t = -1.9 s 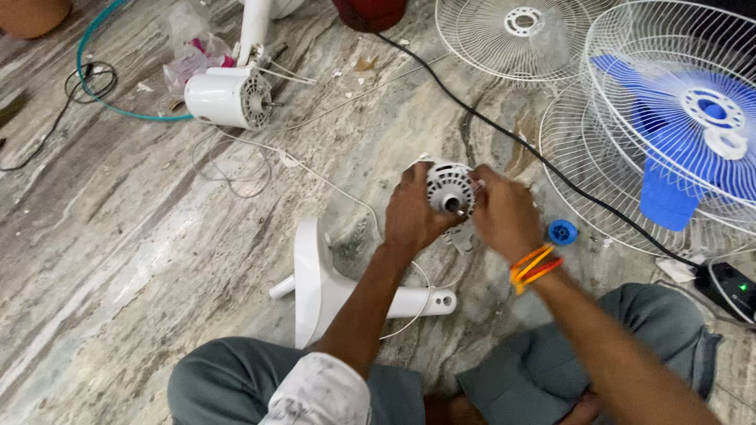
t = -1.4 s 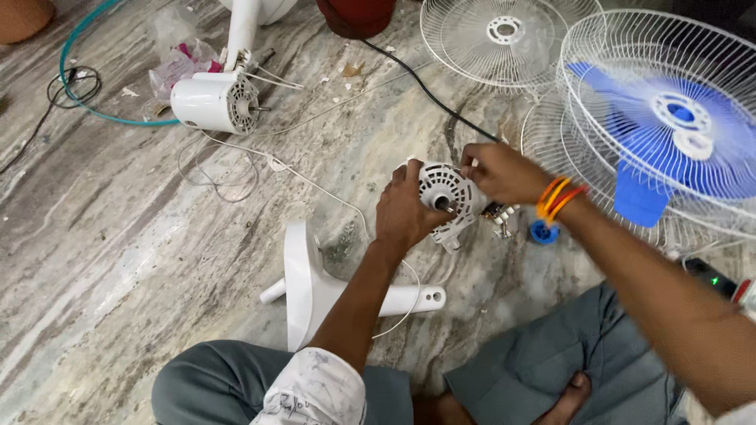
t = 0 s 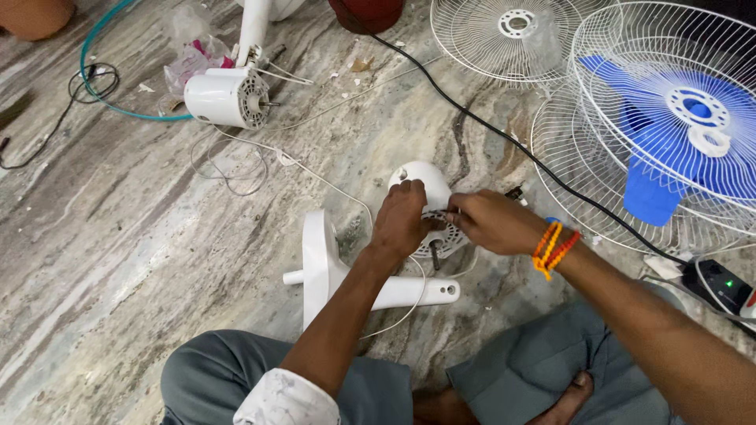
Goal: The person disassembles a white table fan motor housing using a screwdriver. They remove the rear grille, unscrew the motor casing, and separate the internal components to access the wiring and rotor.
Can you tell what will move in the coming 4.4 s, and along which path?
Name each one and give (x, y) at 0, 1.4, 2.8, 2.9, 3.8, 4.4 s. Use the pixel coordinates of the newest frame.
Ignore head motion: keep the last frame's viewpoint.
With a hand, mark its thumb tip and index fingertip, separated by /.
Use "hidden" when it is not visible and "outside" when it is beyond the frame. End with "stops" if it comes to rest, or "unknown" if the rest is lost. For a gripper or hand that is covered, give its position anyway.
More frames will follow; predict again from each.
white fan motor housing with motor: (421, 189) (435, 191) (459, 229) (455, 229) (463, 219) (466, 214)
round white slotted motor cover: (437, 235) (427, 238) (459, 218) (453, 218) (468, 193) (476, 182)
yellow-handled screwdriver: hidden (434, 236) (503, 190) (496, 195) (517, 189) (529, 182)
left hand: (442, 227)/(421, 195) (419, 244)/(412, 226) (441, 216)/(416, 210) (439, 212)/(417, 202) (467, 242)/(451, 229) (468, 240)/(458, 230)
right hand: (451, 218)/(455, 217) (444, 247)/(447, 236) (468, 210)/(494, 206) (467, 215)/(494, 212) (491, 198)/(485, 208) (504, 186)/(492, 193)

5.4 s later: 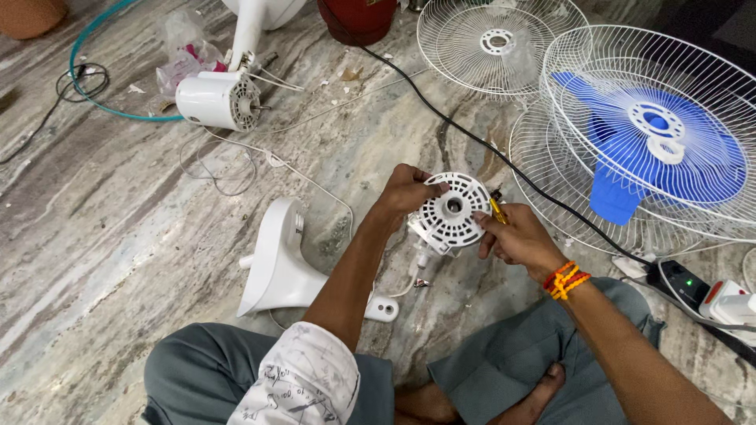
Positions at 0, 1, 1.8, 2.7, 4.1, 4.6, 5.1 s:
white fan motor housing with motor: (446, 222) (443, 217) (443, 212) (442, 212) (444, 215) (443, 216) (443, 205)
round white slotted motor cover: (454, 209) (450, 204) (447, 199) (451, 197) (458, 202) (458, 203) (449, 190)
left hand: (445, 187)/(437, 189) (442, 184)/(436, 189) (435, 185)/(427, 189) (444, 185)/(424, 179) (448, 190)/(430, 188) (446, 189)/(427, 181) (436, 185)/(428, 187)
right hand: (474, 214)/(478, 229) (463, 181)/(463, 177) (453, 162)/(452, 159) (464, 167)/(461, 166) (464, 164)/(468, 170) (447, 163)/(443, 156) (456, 183)/(449, 176)

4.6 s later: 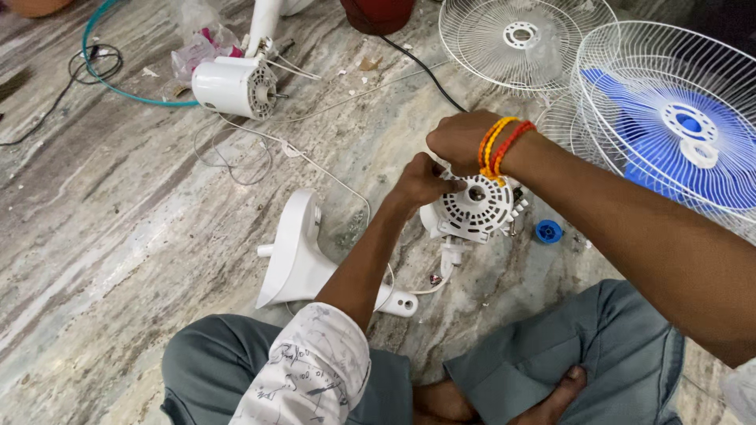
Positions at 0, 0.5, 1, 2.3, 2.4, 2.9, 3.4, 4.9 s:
white fan motor housing with motor: (458, 215) (458, 204) (458, 216) (462, 225) (460, 225) (461, 193) (459, 199) (455, 196)
round white slotted motor cover: (474, 202) (465, 188) (465, 203) (473, 215) (470, 217) (462, 174) (466, 176) (384, 175)
yellow-handled screwdriver: hidden hidden hidden (481, 164) (477, 165) (515, 167) (509, 179) (501, 188)
left hand: (462, 187)/(441, 178) (451, 183)/(442, 184) (455, 190)/(442, 193) (469, 205)/(444, 189) (468, 205)/(447, 190) (467, 200)/(437, 152) (481, 210)/(439, 147) (346, 160)/(383, 150)
right hand: (466, 160)/(461, 153) (475, 182)/(467, 174) (477, 188)/(471, 179) (470, 204)/(482, 177) (467, 203)/(482, 177) (494, 176)/(493, 164) (494, 188)/(486, 163) (488, 194)/(489, 204)

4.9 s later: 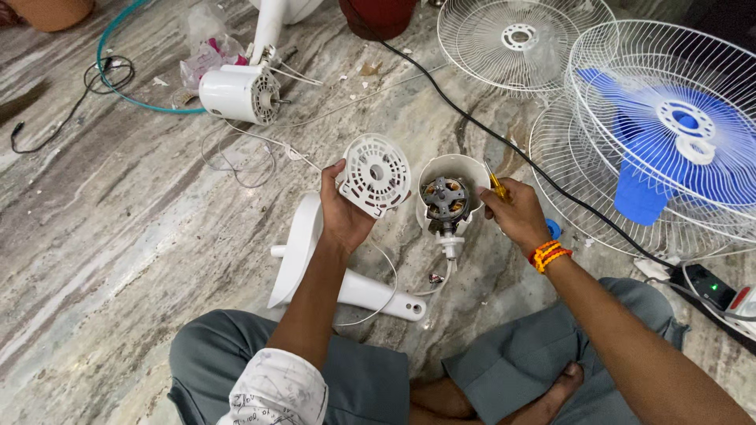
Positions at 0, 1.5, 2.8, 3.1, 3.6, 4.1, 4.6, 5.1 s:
round white slotted motor cover: (376, 174) (559, 213) (469, 220) stops
yellow-handled screwdriver: (496, 184) (599, 210) (433, 184) (445, 183) (473, 179) (486, 183) (488, 210) (482, 246)
left hand: (339, 161)/(377, 150) (423, 219)/(411, 225) (448, 227)/(420, 155) (452, 226)/(432, 154) (455, 220)/(434, 162) (419, 190)/(394, 178) (428, 205)/(411, 187) (430, 220)/(411, 184)
right hand: (482, 190)/(485, 201) (581, 201)/(581, 195) (424, 190)/(434, 185) (437, 186)/(453, 189) (456, 178)/(467, 179) (463, 187)/(466, 189) (470, 208)/(463, 201) (471, 245)/(466, 231)

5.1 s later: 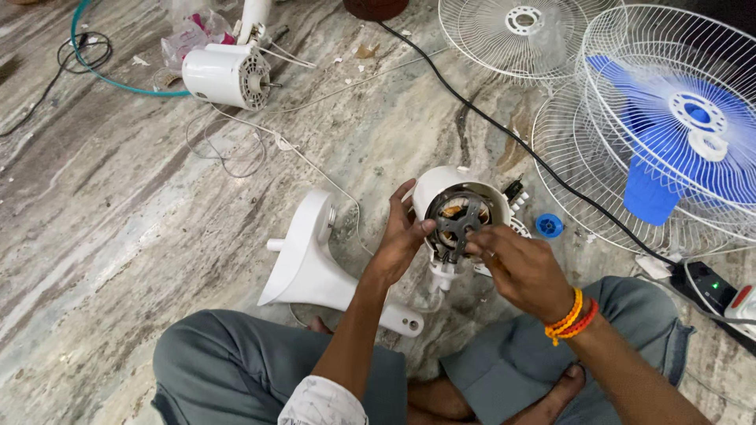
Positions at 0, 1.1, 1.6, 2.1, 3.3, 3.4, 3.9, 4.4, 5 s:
white fan motor housing with motor: (459, 208) (460, 218) (460, 220) (459, 216) (449, 197) stops
yellow-handled screwdriver: (489, 253) (493, 246) (482, 247) hidden (538, 190) (521, 197) (508, 195) (500, 201) (495, 210)
left hand: (433, 222)/(412, 180) (431, 223)/(425, 208) (424, 202)/(445, 210) (428, 198)/(432, 227) (470, 246)/(428, 231) (470, 246)/(428, 230) (459, 258)/(425, 231) (453, 259)/(422, 232) (456, 261)/(427, 237)
right hand: (477, 251)/(472, 237) (473, 241)/(473, 229) (470, 246)/(467, 232) (464, 235)/(463, 227) (509, 192)/(503, 191) (511, 205)/(520, 193) (504, 200)/(502, 188) (495, 209)/(494, 199) (493, 219)/(492, 206)

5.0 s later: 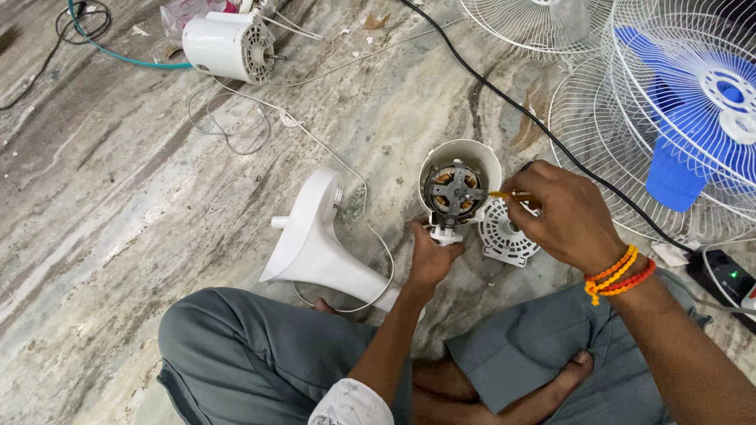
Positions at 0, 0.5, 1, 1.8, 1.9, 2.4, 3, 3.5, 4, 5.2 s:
white fan motor housing with motor: (459, 183) (466, 173) (461, 174) (459, 183) (458, 182) (453, 182) (456, 180) (454, 184) (458, 203) (480, 220)
yellow-handled screwdriver: (509, 196) (499, 191) (495, 199) (500, 208) (500, 209) (509, 204) (508, 203) (522, 201) (583, 178) (485, 169)
left hand: (464, 246)/(433, 221) (477, 215)/(455, 166) (473, 203)/(472, 181) (469, 212)/(464, 195) (464, 207)/(461, 193) (458, 209)/(456, 196) (465, 203)/(458, 193) (471, 194)/(449, 171) (468, 204)/(453, 184) (493, 226)/(483, 202)
right hand: (507, 205)/(506, 191) (496, 199)/(507, 194) (494, 210)/(501, 201) (494, 215)/(506, 204) (491, 216)/(511, 214) (504, 213)/(515, 200) (499, 205)/(524, 217) (510, 202)/(518, 188) (561, 171)/(552, 175) (466, 176)/(486, 186)

